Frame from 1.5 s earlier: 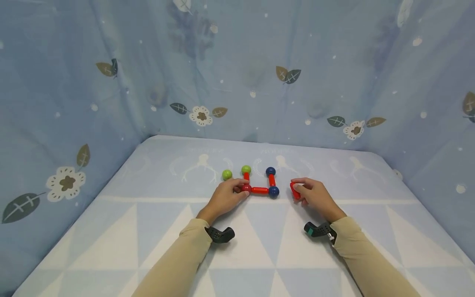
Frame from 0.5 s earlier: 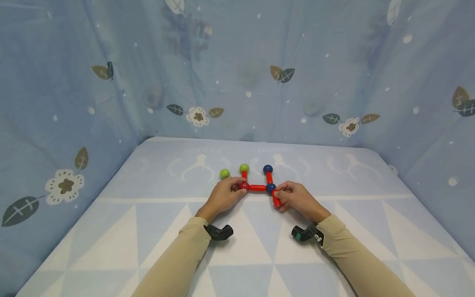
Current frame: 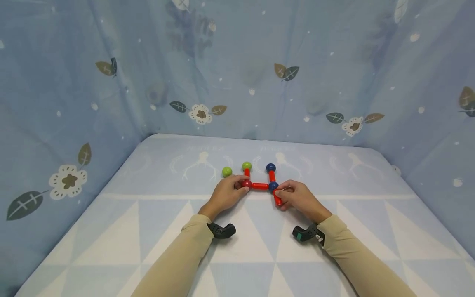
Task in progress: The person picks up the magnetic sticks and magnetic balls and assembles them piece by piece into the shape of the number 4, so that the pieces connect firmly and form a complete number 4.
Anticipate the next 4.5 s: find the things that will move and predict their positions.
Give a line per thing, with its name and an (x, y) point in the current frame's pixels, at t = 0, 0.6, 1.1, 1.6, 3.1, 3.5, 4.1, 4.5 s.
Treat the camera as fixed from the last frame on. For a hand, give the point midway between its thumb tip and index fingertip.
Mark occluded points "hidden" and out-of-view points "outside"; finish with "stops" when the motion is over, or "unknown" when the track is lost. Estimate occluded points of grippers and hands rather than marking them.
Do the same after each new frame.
left hand: (246, 184) (246, 184) (247, 184) (246, 185) (247, 184) (247, 182) (225, 167) (227, 168)

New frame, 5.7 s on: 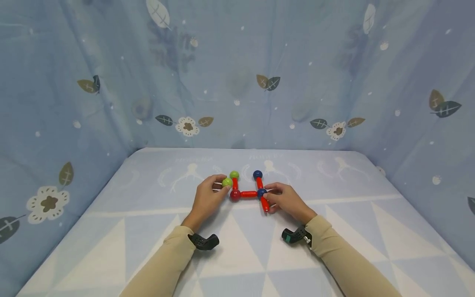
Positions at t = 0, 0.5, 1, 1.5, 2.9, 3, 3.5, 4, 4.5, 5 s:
green magnetic ball: (227, 183) (239, 191) (246, 199) (254, 208) (264, 215) stops
left hand: (226, 182) (238, 188) (246, 200) (254, 209) (264, 218) stops

